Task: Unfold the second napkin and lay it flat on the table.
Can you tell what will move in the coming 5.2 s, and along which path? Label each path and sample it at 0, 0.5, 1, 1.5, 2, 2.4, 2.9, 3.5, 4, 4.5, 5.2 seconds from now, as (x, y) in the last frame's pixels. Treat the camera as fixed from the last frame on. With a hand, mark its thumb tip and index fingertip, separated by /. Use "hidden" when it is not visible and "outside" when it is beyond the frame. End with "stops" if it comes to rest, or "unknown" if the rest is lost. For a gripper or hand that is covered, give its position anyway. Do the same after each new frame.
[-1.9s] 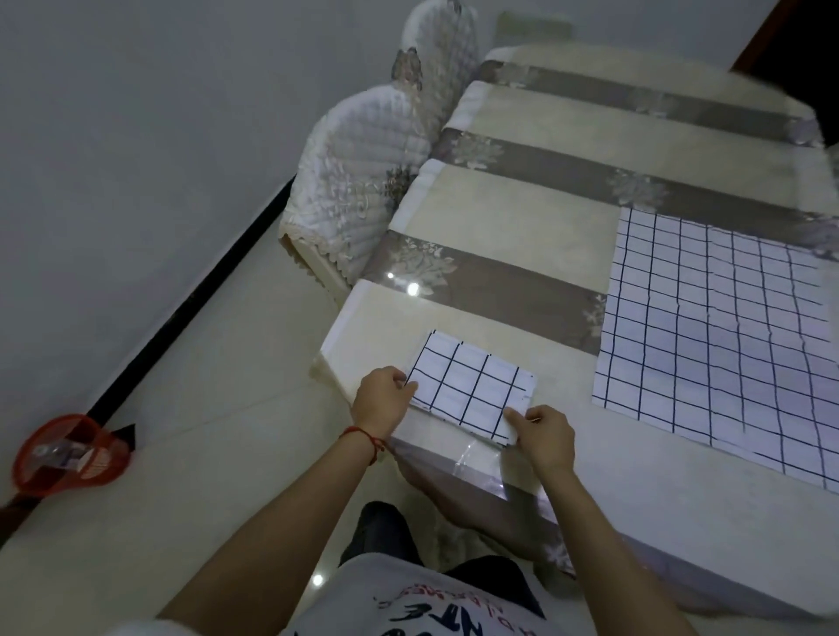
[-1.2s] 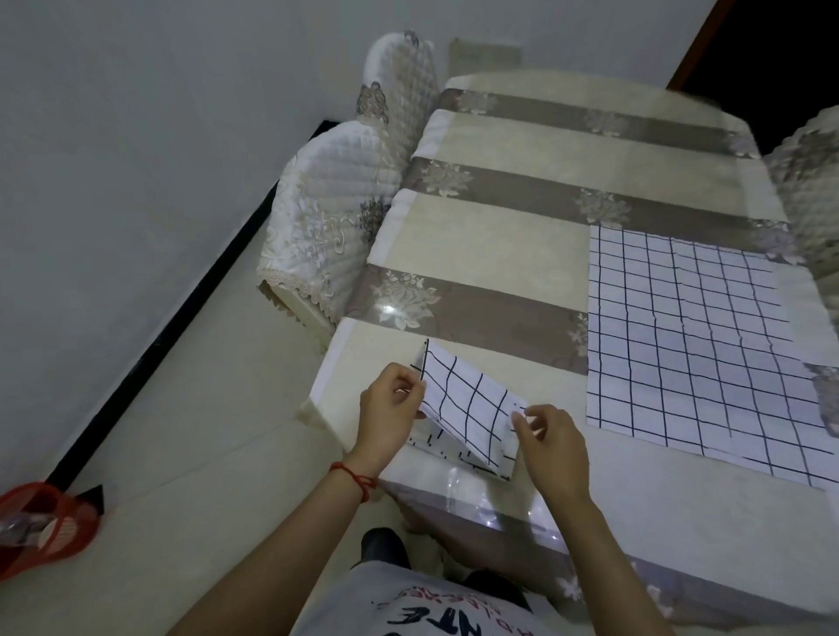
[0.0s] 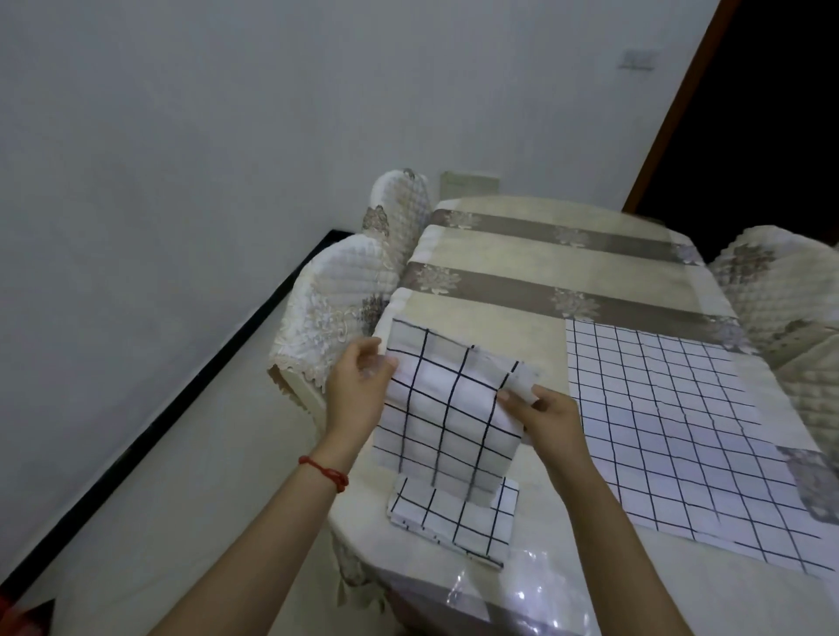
white napkin with black grid: (450, 407) (466, 427) (458, 419) (435, 367) (428, 355) (466, 410) (437, 374) (317, 353) (74, 342) (31, 281) (230, 234)
left hand: (394, 357)/(387, 346) (450, 365)/(466, 373) (377, 340)/(385, 353) (312, 321)/(308, 335) (274, 319)/(270, 327) (370, 275)/(359, 251) (434, 234)/(434, 249) (69, 94)/(82, 123) outside outside (205, 119)/(206, 140)
right hand: (496, 389)/(508, 412) (451, 379)/(481, 394) (490, 360)/(502, 386) (558, 313)/(562, 333) (573, 297)/(572, 318) (510, 265)/(503, 262) (479, 305)/(484, 306) (372, 364)/(393, 364) (185, 308)/(186, 318) (192, 240)/(214, 246) (316, 218)/(321, 220)

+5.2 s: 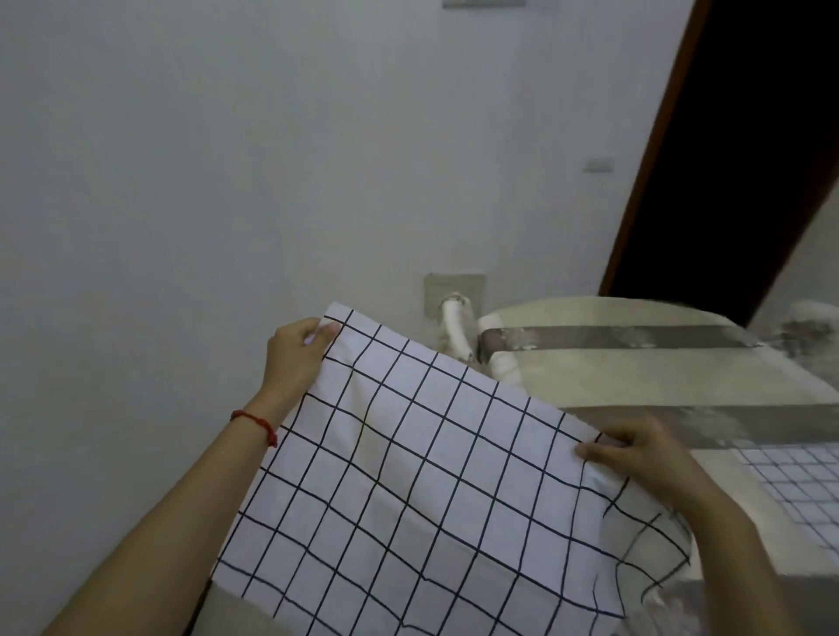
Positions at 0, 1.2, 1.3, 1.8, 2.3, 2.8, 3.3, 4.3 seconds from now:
white napkin with black grid: (439, 505) (603, 501) (609, 505) (645, 536) (634, 545) (635, 547) (657, 561) (672, 573)
left hand: (335, 321)/(327, 345) (620, 391)/(597, 389) (634, 400)/(610, 397) (658, 425)/(637, 422) (635, 442)/(641, 442) (639, 443)/(643, 443) (658, 451)/(657, 447) (669, 453)/(657, 451)
right hand: (569, 450)/(614, 465) (795, 599)/(788, 619) (800, 610)/(791, 625) (832, 635)/outside outside outside outside outside

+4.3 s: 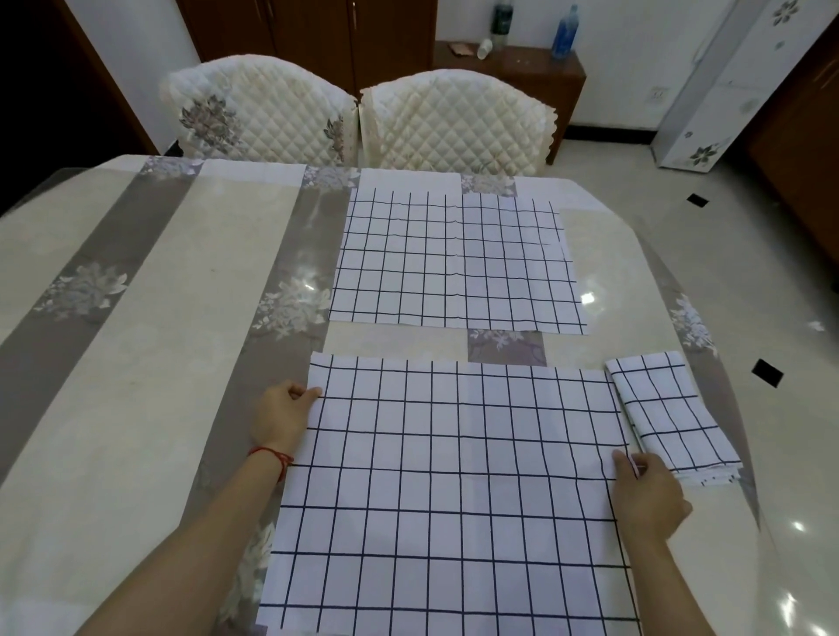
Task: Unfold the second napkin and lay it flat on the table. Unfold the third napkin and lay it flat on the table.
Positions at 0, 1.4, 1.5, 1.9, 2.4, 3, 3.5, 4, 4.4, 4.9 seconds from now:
white napkin with black grid: (671, 412) (671, 412) (671, 412) (671, 412) (671, 412) (671, 412) (671, 412) (671, 412) (690, 412) (678, 442)
left hand: (318, 387)/(310, 400) (317, 380)/(304, 394) (319, 379)/(291, 385) (443, 447)/(428, 430) (444, 457)/(428, 426) (447, 456)/(433, 409) (452, 459)/(433, 410) (452, 460)/(428, 411) (448, 457)/(436, 418) (553, 455)/(535, 424)
right hand: (622, 452)/(629, 463) (624, 447)/(637, 464) (620, 450)/(647, 459) (454, 450)/(458, 410) (477, 419)/(487, 383) (460, 459)/(474, 418) (544, 482)/(552, 449) (631, 434)/(657, 424) (666, 430)/(671, 454) (696, 416)/(692, 439)

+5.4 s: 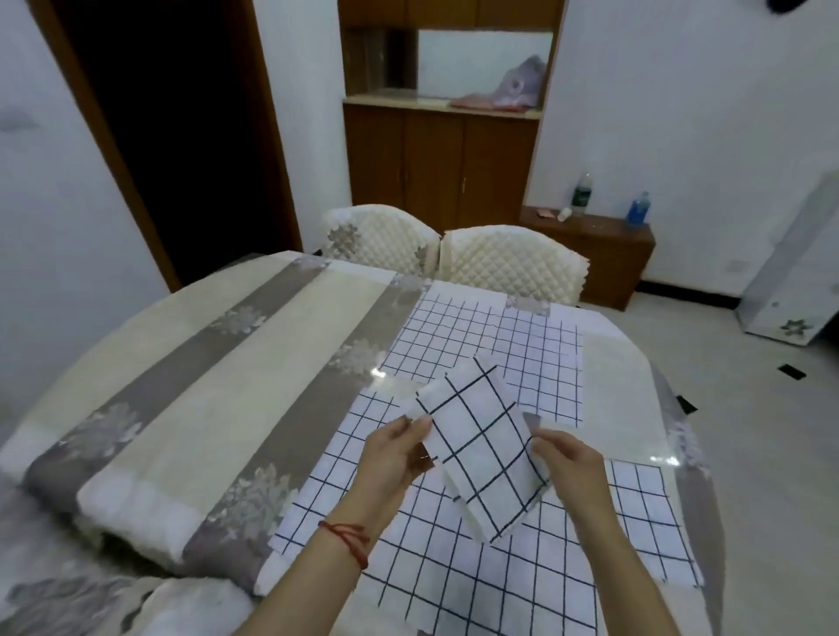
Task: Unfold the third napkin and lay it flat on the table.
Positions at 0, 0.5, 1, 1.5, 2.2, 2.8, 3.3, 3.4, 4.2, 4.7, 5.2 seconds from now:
white napkin with black grid: (480, 446) (241, 502) outside outside outside outside outside outside outside outside outside
left hand: (430, 418)/(438, 424) (255, 422)/(265, 428) outside outside outside outside outside outside outside outside outside
right hand: (533, 438)/(524, 437) (222, 447)/(219, 445) (45, 392)/(58, 426) outside outside outside outside outside outside outside outside

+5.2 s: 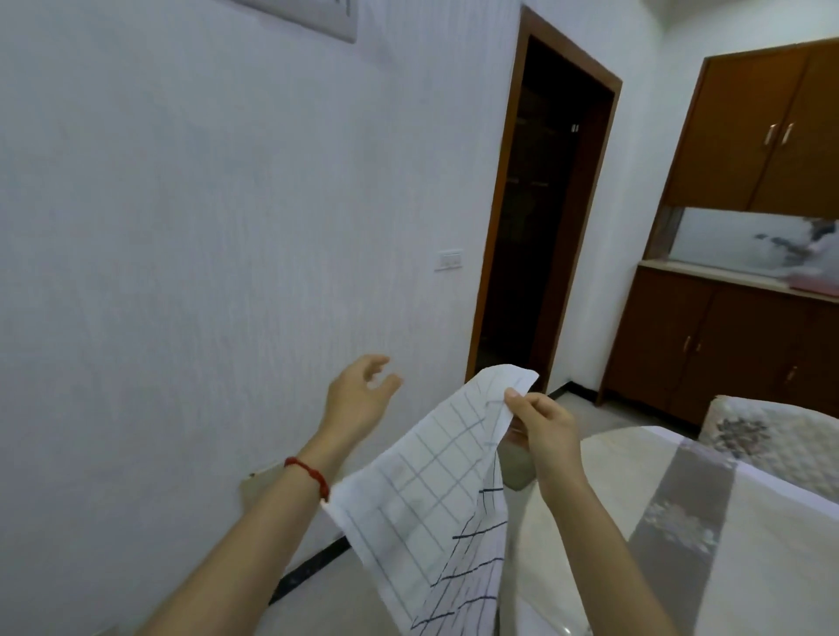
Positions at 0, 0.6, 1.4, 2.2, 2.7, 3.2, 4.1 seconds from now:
white napkin with black grid: (439, 511) (442, 541) (407, 482) (402, 460) (593, 536) outside outside
left hand: (398, 371)/(389, 358) (483, 400)/(493, 394) (444, 327)/(451, 340) (396, 268)/(401, 280) (515, 346)/(515, 360) (624, 470)/(626, 487) (627, 540)/(618, 551)
right hand: (506, 391)/(500, 405) (486, 421)/(475, 402) (438, 430)/(436, 416) (518, 527)/(529, 533) (766, 561)/(787, 585) outside outside

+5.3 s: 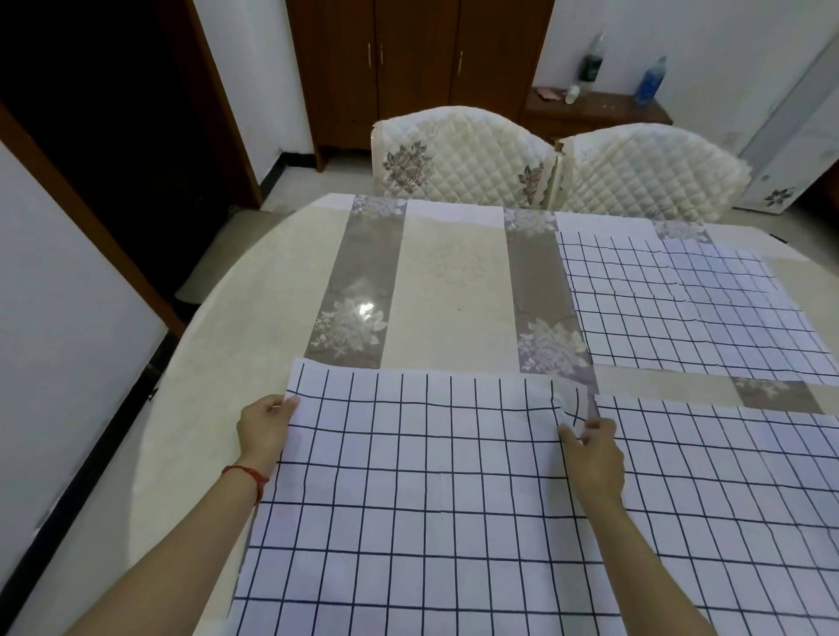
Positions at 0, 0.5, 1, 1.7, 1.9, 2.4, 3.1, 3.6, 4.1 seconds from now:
left hand: (296, 396)/(297, 402) (293, 417)/(290, 412) (290, 423)/(283, 424) (294, 421)/(283, 439) (294, 421)/(282, 439) (294, 426)/(261, 420) (425, 475)/(413, 446) (428, 473)/(413, 444) (429, 470)/(415, 431)
right hand: (564, 424)/(581, 427) (584, 456)/(603, 446) (588, 470)/(604, 459) (591, 471)/(601, 461) (590, 471)/(601, 461) (584, 463)/(602, 458) (514, 461)/(532, 430) (469, 423)/(476, 389) (449, 481)/(463, 443)

